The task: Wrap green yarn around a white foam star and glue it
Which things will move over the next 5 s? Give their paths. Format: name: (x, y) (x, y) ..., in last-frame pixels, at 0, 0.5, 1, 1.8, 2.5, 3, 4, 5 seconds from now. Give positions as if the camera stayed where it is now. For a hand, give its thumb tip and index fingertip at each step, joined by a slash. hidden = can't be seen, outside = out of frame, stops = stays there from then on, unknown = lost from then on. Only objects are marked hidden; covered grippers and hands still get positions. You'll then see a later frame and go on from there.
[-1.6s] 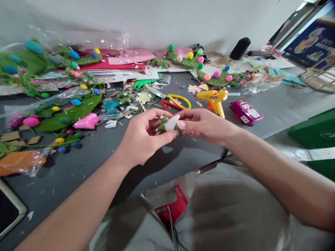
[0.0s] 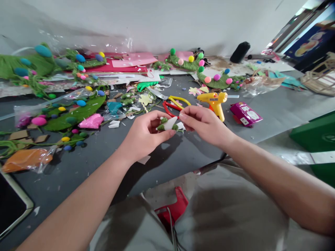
white foam star wrapped in green yarn: (169, 125) (154, 116) (141, 113) (115, 100) (130, 126) (97, 133) (161, 153) (160, 121)
strand of green yarn: hidden hidden hidden hidden hidden (25, 146) (47, 138) (210, 69)
left hand: (178, 133)/(173, 121) (164, 124)/(158, 110) (151, 120)/(148, 108) (122, 102)/(119, 96) (129, 127)/(137, 115) (93, 131)/(106, 114) (159, 160)/(170, 140) (159, 120)/(158, 113)
right hand: (177, 115)/(182, 123) (193, 105)/(196, 111) (188, 108)/(196, 120) (168, 107)/(176, 118) (94, 108)/(94, 111) (32, 147)/(55, 139) (61, 143)/(85, 137) (205, 49)/(195, 95)

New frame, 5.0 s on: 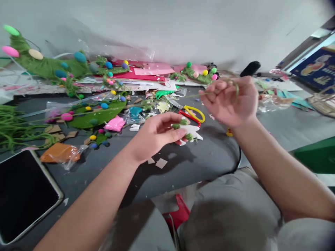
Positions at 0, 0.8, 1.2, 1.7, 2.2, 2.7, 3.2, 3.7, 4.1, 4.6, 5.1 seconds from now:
white foam star wrapped in green yarn: (187, 131) (177, 127) (183, 132) (182, 131) (182, 132) (180, 129) (175, 128) stops
strand of green yarn: (234, 91) (193, 131) (199, 131) (194, 134) (198, 136) (197, 137) (197, 137) stops
left hand: (189, 131)/(186, 124) (185, 127)/(180, 122) (189, 134)/(184, 127) (189, 134)/(185, 128) (190, 134)/(186, 128) (186, 131)/(182, 124) (183, 128)/(178, 121) (186, 133)/(183, 123) (186, 137)/(182, 121) (184, 136)/(183, 123) (186, 136)/(182, 127)
right hand: (230, 73)/(217, 110) (192, 122)/(189, 124) (192, 119)/(190, 119) (193, 130)/(183, 119) (189, 132)/(185, 128) (189, 127)/(184, 122) (191, 132)/(190, 129) (184, 132)/(186, 129) (184, 129)/(185, 128) stops

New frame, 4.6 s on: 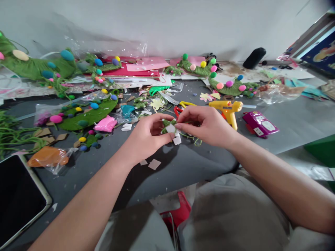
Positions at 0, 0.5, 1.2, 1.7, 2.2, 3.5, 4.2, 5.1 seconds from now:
white foam star wrapped in green yarn: (170, 128) (169, 128) (171, 123) (165, 123) (168, 129) (167, 128) (158, 151) (139, 168)
strand of green yarn: (191, 137) (190, 138) (181, 133) (177, 128) (174, 129) (174, 132) (167, 147) (169, 144)
left hand: (177, 135)/(176, 121) (179, 135)/(175, 125) (174, 125)/(168, 115) (173, 123)/(164, 117) (177, 136)/(173, 126) (178, 133)/(171, 122) (168, 164)/(163, 141) (144, 170)/(142, 162)
right hand: (177, 127)/(179, 125) (176, 127)/(178, 126) (177, 125)/(172, 125) (177, 129)/(173, 131) (178, 126)/(177, 128) (176, 132)/(175, 134) (164, 150)/(173, 146) (153, 177)/(155, 180)

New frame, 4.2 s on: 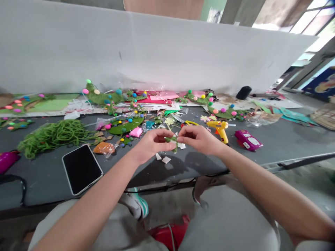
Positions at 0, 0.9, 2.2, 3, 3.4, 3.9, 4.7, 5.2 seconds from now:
white foam star wrapped in green yarn: (172, 141) (159, 156) (161, 148) (165, 147) (167, 149) (164, 146) (162, 149) (163, 149)
strand of green yarn: (177, 140) (178, 143) (167, 150) (169, 147) (170, 149) (169, 146) (166, 147) (166, 149)
left hand: (177, 146)/(175, 137) (161, 158)/(161, 153) (162, 150)/(161, 142) (168, 148)/(167, 142) (168, 152)/(167, 144) (163, 149)/(163, 140) (165, 153)/(165, 146) (165, 150)/(164, 145)
right hand: (175, 140)/(180, 142) (167, 162)/(167, 165) (167, 153)/(167, 153) (170, 149)/(169, 148) (167, 148)/(171, 147) (168, 148)/(167, 148) (169, 147)/(169, 152) (169, 147)/(168, 148)

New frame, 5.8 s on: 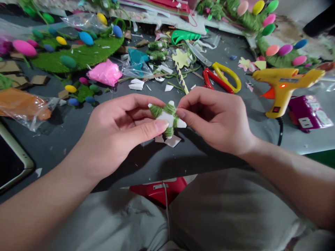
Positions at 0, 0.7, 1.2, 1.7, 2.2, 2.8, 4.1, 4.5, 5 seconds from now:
white foam star wrapped in green yarn: (167, 118) (163, 117) (169, 124) (170, 123) (161, 112) (164, 119) (165, 116) (160, 116) (170, 127)
strand of green yarn: (176, 120) (173, 124) (177, 128) (179, 127) (171, 117) (170, 127) (175, 119) (170, 120) (179, 126)
left hand: (165, 124)/(167, 106) (167, 120)/(164, 105) (173, 130)/(172, 114) (168, 129)/(168, 110) (163, 117)/(157, 101) (168, 125)/(165, 106) (166, 123)/(163, 104) (165, 119)/(161, 103) (175, 134)/(173, 116)
right hand: (176, 116)/(179, 115) (179, 131)/(177, 139) (184, 124)/(183, 127) (181, 117)/(181, 122) (174, 125)/(171, 132) (175, 131)/(179, 133) (179, 124)/(175, 132) (178, 132)/(181, 138) (187, 127)/(187, 128)

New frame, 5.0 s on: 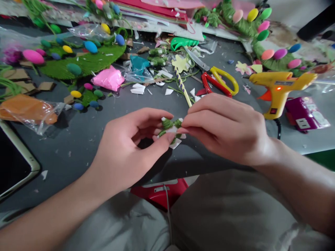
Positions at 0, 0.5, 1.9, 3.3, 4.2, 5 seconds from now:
white foam star wrapped in green yarn: (171, 130) (172, 126) (171, 127) (164, 122) (161, 119) (167, 126)
strand of green yarn: (179, 128) (180, 130) (179, 130) (172, 125) (170, 123) (176, 129)
left hand: (176, 136)/(173, 119) (171, 131)/(171, 115) (174, 131)/(172, 119) (170, 124)/(162, 116) (167, 122)/(159, 112) (169, 130)/(165, 118)
right hand: (187, 129)/(187, 130) (184, 122)/(183, 125) (188, 121)/(186, 127) (184, 130)/(181, 136) (177, 132)/(174, 137) (177, 128)/(178, 128)

